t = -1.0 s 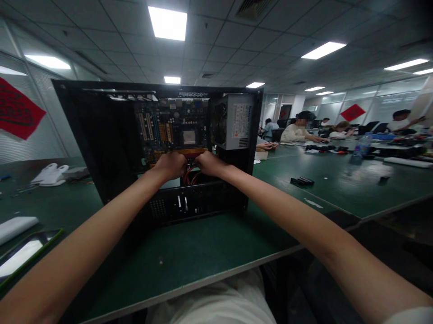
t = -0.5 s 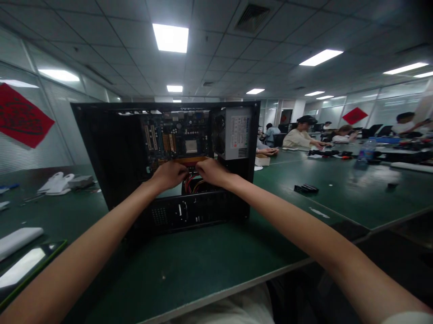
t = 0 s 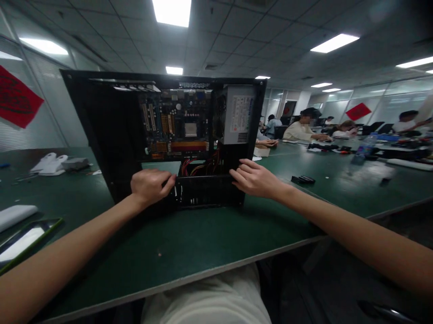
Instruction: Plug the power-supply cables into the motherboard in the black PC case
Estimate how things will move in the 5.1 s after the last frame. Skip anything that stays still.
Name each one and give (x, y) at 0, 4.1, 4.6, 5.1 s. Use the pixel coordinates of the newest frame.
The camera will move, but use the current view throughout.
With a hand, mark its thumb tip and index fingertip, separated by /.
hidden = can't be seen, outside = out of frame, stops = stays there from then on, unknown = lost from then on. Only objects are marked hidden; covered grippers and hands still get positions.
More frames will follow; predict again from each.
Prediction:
black open PC case: (173, 142) (131, 144) (138, 138) (175, 142)
right hand: (231, 181)/(227, 176) (102, 190)/(102, 183) (114, 191)/(119, 188) (203, 174)/(201, 165)

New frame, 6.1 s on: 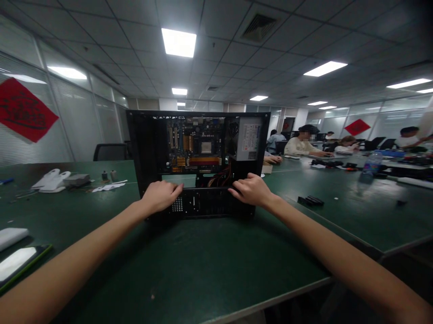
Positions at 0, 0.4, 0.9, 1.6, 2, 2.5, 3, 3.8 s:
multicolored power-supply cable bundle: (215, 180) (197, 173) (197, 173) (198, 157) (197, 159) stops
left hand: (183, 184)/(173, 195) (185, 178)/(187, 176) (190, 173)/(195, 170) (192, 147)/(197, 140) (188, 151)/(190, 141) stops
right hand: (230, 188)/(237, 190) (193, 183)/(201, 177) (194, 161)/(190, 164) (192, 135)/(188, 135) (189, 139)/(186, 140) (191, 141)/(188, 144) (191, 142)/(189, 142) (189, 138)/(188, 137)

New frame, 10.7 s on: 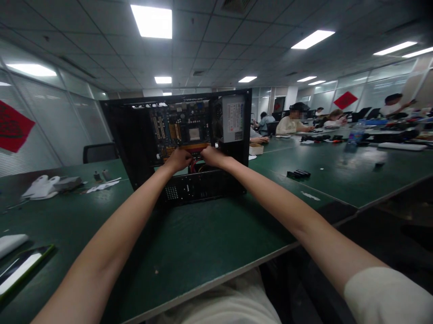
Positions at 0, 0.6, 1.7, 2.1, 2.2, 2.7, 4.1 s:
left hand: (191, 160)/(193, 161) (191, 160)/(193, 160) (191, 160)/(192, 161) (191, 160)/(192, 161) (191, 159)/(192, 161) (191, 158)/(191, 161) (186, 160)/(186, 168)
right hand: (205, 157)/(203, 159) (204, 158)/(202, 157) (204, 159)/(201, 156) (204, 160)/(201, 157) (204, 159)/(202, 158) (204, 158)/(202, 159) (223, 171)/(227, 171)

